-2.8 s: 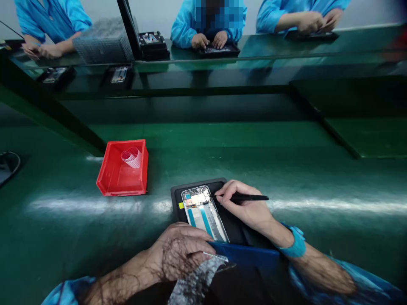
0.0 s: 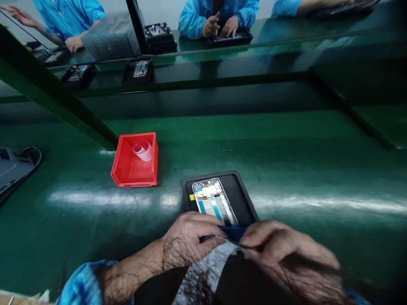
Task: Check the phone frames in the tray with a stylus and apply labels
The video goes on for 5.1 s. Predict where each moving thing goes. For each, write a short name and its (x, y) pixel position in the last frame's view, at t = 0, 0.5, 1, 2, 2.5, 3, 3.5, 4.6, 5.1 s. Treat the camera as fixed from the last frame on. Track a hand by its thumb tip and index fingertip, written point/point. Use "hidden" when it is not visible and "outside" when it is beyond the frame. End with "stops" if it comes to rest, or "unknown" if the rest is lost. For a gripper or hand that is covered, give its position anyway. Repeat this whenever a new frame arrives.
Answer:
black stylus: (264, 252) (253, 175) (249, 177) (246, 179) (246, 179) (245, 181) (245, 190) (245, 183) (246, 185)
blue film strip: (235, 234) (251, 239) stops
white label backing strip: (205, 273) (207, 264) (210, 261) (210, 260) stops
right hand: (255, 235)/(271, 252) (220, 179)/(233, 179) (219, 177)/(228, 181) (220, 177)/(226, 182) (220, 178)/(226, 183) (220, 179)/(226, 184) (222, 185)/(225, 194) (220, 179)/(226, 187) (221, 180)/(227, 189)

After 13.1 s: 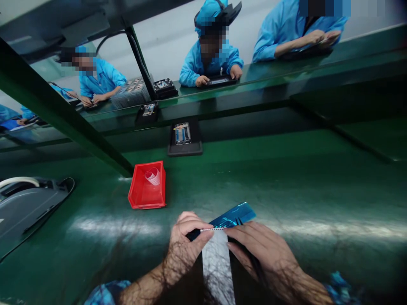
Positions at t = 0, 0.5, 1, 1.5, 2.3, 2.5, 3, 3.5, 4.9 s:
black stylus: (251, 258) (255, 242) (255, 253) (261, 257) (262, 263) (262, 263) (260, 262) (260, 262) hidden
white label backing strip: (218, 266) (229, 265) (224, 268) (224, 271) (230, 284) (231, 284) (234, 284) (230, 285) (230, 288)
left hand: (214, 233)/(214, 230) (217, 241)/(213, 236) (216, 241)/(223, 241) (218, 247)/(213, 229) (224, 255)/(228, 251) (226, 254)/(228, 253) (227, 254)/(229, 252) (223, 253)/(227, 253) unknown
right hand: (232, 240)/(220, 232) (234, 232)/(229, 230) (232, 241)/(222, 232) (230, 244)/(225, 240) (233, 252)/(229, 252) (235, 253)/(229, 253) (236, 251)/(230, 251) (234, 252)/(229, 252) (243, 265)/(237, 272)

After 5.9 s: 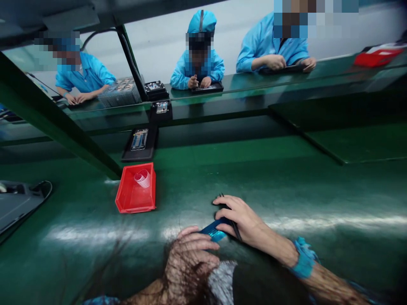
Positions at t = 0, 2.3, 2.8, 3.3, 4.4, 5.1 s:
black stylus: (233, 224) hidden hidden hidden (278, 254) (280, 246)
blue film strip: (213, 231) hidden hidden (262, 277) (230, 246) (233, 244)
white label backing strip: (221, 283) hidden hidden (222, 286) (216, 271) (215, 269)
black tray with phone frame: hidden (338, 191) (347, 201) (215, 225) stops

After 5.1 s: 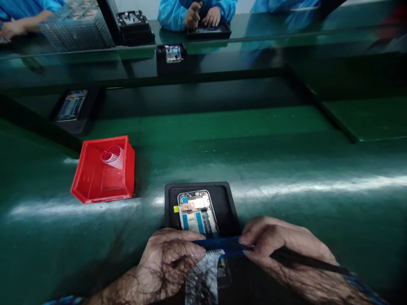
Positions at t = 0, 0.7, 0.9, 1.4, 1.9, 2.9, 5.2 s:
black stylus: (296, 260) (297, 262) (297, 261) (301, 269) (299, 257) (302, 260) (253, 200)
blue film strip: (228, 247) (228, 246) (228, 246) (228, 245) (229, 245) (230, 245) (244, 263)
right hand: (249, 246)/(259, 263) (248, 248)/(262, 265) (250, 248)/(265, 268) (259, 254)/(272, 275) (247, 248)/(267, 267) (249, 251)/(271, 270) (220, 200)/(233, 208)

